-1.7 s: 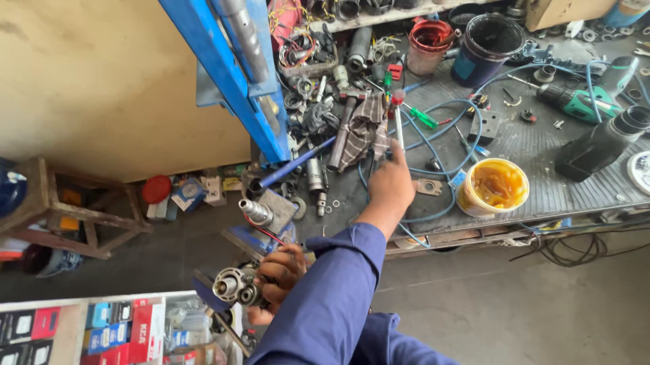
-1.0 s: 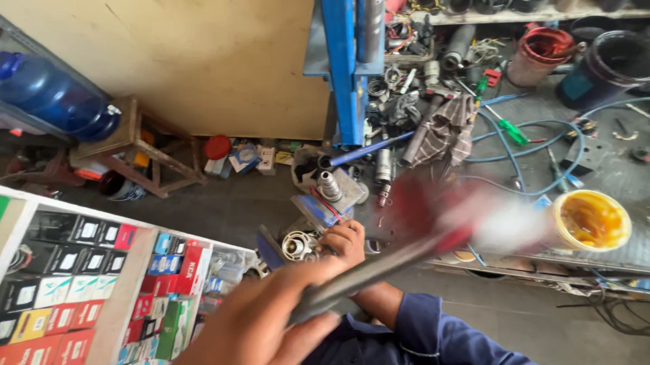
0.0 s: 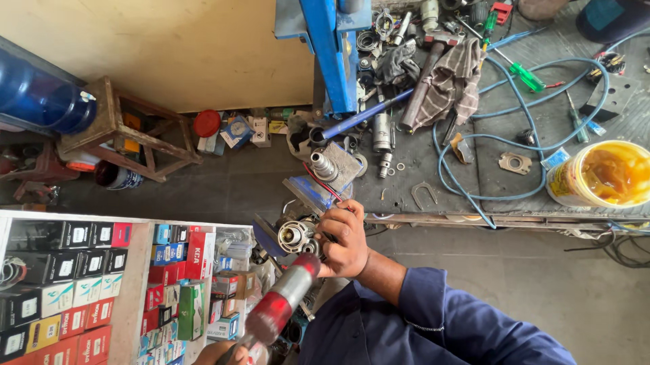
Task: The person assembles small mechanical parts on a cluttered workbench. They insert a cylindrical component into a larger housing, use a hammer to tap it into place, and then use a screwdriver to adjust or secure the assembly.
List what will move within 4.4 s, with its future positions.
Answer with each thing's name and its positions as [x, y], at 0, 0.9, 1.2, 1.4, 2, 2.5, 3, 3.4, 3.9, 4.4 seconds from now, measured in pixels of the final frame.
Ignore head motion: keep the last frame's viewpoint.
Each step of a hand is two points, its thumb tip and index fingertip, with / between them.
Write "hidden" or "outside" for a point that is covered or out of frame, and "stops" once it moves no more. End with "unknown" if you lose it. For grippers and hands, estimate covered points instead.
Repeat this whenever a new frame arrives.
red-faced mallet: [266, 324] [274, 301] [237, 312] [246, 306] [258, 272] [261, 268] [272, 290] [251, 308] [234, 298] [236, 286]
steel socket: [386, 164] [386, 164] [386, 164] [386, 164] [386, 164] [386, 164] [382, 161] [370, 193] [313, 241] [306, 249]
left hand: [256, 345]/[254, 325] [246, 329]/[240, 319] [229, 324]/[226, 317] [229, 318]/[231, 319] [258, 314]/[249, 295] [267, 307]/[256, 286] [283, 329]/[267, 312] [271, 355]/[251, 341] [240, 359]/[224, 335] [206, 350]/[204, 311]
right hand: [304, 263]/[325, 244] [304, 257]/[324, 243] [305, 257]/[320, 241] [306, 259]/[320, 240] [323, 264]/[326, 248] [447, 136]/[459, 135] [394, 172]/[382, 165] [368, 216]/[355, 195] [311, 262]/[298, 238] [299, 269]/[298, 241]

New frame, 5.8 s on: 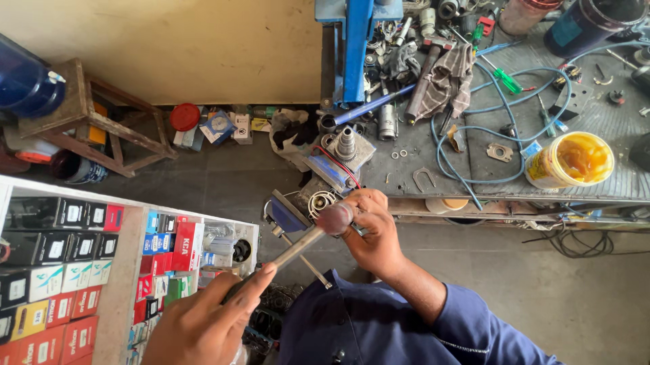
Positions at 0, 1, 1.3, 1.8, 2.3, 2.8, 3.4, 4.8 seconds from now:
red-faced mallet: [300, 246] [302, 246] [281, 229] [230, 223] [351, 243] [433, 128] [444, 111] [439, 115]
steel socket: [354, 225] [342, 222] [339, 211] [374, 186] [402, 229] [457, 142] [484, 102] [484, 102]
left hand: [251, 306]/[270, 267] [261, 308]/[276, 266] [244, 299]/[248, 252] [224, 304]/[210, 261] [330, 302]/[331, 260] [439, 183]/[431, 145] [430, 130]/[432, 119] [294, 183]/[302, 182]
right hand: [337, 226]/[335, 215] [336, 227]/[335, 210] [332, 228]/[335, 206] [379, 197]/[372, 184] [405, 227]/[394, 215] [459, 139]/[457, 124] [435, 200]/[432, 180] [338, 243]/[360, 204]

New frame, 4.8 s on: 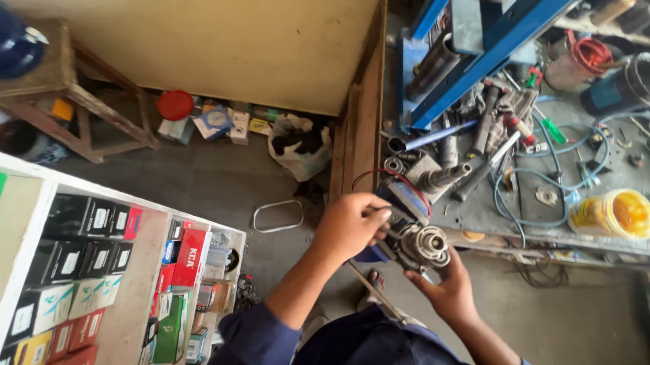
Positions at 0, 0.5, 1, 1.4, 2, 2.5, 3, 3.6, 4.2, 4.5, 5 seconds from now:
green-handled screwdriver with yellow shaft: [530, 84] [530, 84] [530, 84] [530, 84] [530, 84] [530, 84] [530, 84] [530, 84] [550, 83] [590, 104] [402, 258]
left hand: [387, 212]/[390, 211] [406, 218]/[405, 218] [407, 217]/[405, 217] [412, 222]/[407, 222] [419, 226]/[415, 234] [408, 236]/[408, 234] [392, 239]/[390, 240] [387, 238]/[385, 234] [396, 237]/[386, 226] [381, 244]/[384, 226] [371, 275]/[382, 228]
right hand: [407, 277]/[430, 237] [412, 277]/[429, 252] [410, 276]/[427, 247] [410, 276]/[427, 248] [408, 274]/[425, 242] [416, 280]/[435, 236] [485, 242]/[488, 221] [577, 106]/[578, 92] [537, 84]/[544, 84] [616, 68]/[616, 68] [407, 277]/[417, 255]

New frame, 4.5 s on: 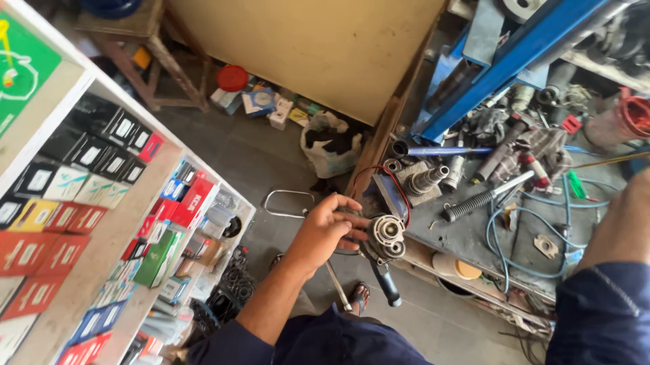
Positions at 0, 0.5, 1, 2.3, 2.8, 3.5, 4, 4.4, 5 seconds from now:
green-handled screwdriver with yellow shaft: [615, 160] [363, 243] [309, 159] [345, 160] [344, 170] [345, 152] [353, 169] [372, 165] [389, 183]
left hand: [348, 224]/[357, 209] [314, 229]/[339, 194] [238, 67]/[266, 93] [316, 76]/[320, 101] [323, 92]/[323, 111] [326, 70]/[328, 119] [354, 107]/[350, 170] [373, 86]/[364, 151] [398, 115]/[383, 170]
right hand: [633, 115]/[635, 117] [347, 243]/[362, 227] [356, 224]/[390, 203] [369, 219]/[386, 212] [370, 219]/[385, 211] [368, 223]/[384, 210] [373, 228]/[394, 200] [370, 243]/[401, 197] [380, 263]/[401, 237]

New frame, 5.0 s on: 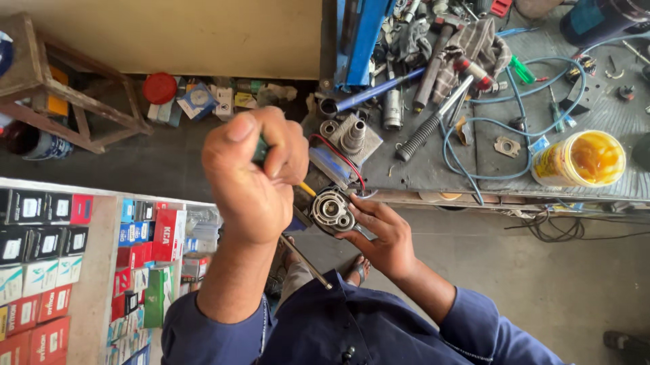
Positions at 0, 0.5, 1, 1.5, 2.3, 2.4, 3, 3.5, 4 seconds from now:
green-handled screwdriver with yellow shaft: [288, 174] [304, 192] [263, 160] [329, 221] [339, 220] [404, 229] [505, 129] [518, 115] [518, 115]
striped rag: [471, 53] [471, 53] [471, 53] [471, 53] [471, 53] [471, 53] [471, 53] [482, 48] [502, 107]
left hand: [231, 115]/[262, 171] [258, 141]/[279, 192] [172, 72]/[213, 139] [350, 222]/[339, 198] [374, 233]/[356, 180] [422, 242]/[411, 191] [483, 125]/[482, 100] [493, 38]/[494, 34] [509, 90]/[503, 105]
right hand: [340, 238]/[350, 205] [339, 237]/[348, 205] [342, 237]/[353, 207] [399, 265]/[406, 237] [420, 257]/[423, 224] [432, 265]/[431, 226] [490, 130]/[483, 116] [476, 166]/[491, 124] [548, 138]/[556, 99]

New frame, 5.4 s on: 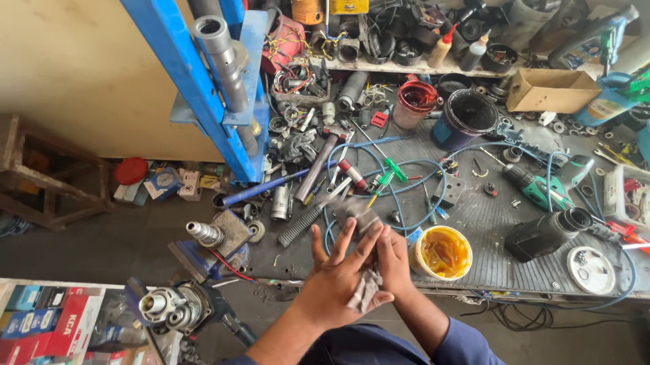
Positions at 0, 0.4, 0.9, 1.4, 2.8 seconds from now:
striped rag: [364, 253] [325, 253] [313, 290] [298, 263] [367, 272]
left hand: [392, 297]/[373, 254] [337, 264]/[329, 254] [297, 246]/[316, 254] [312, 246]/[289, 237] [353, 282]/[352, 263]
right hand: [385, 218]/[362, 230] [381, 264]/[307, 265] [379, 318]/[319, 284] [423, 304]/[451, 287] [411, 320]/[427, 282]

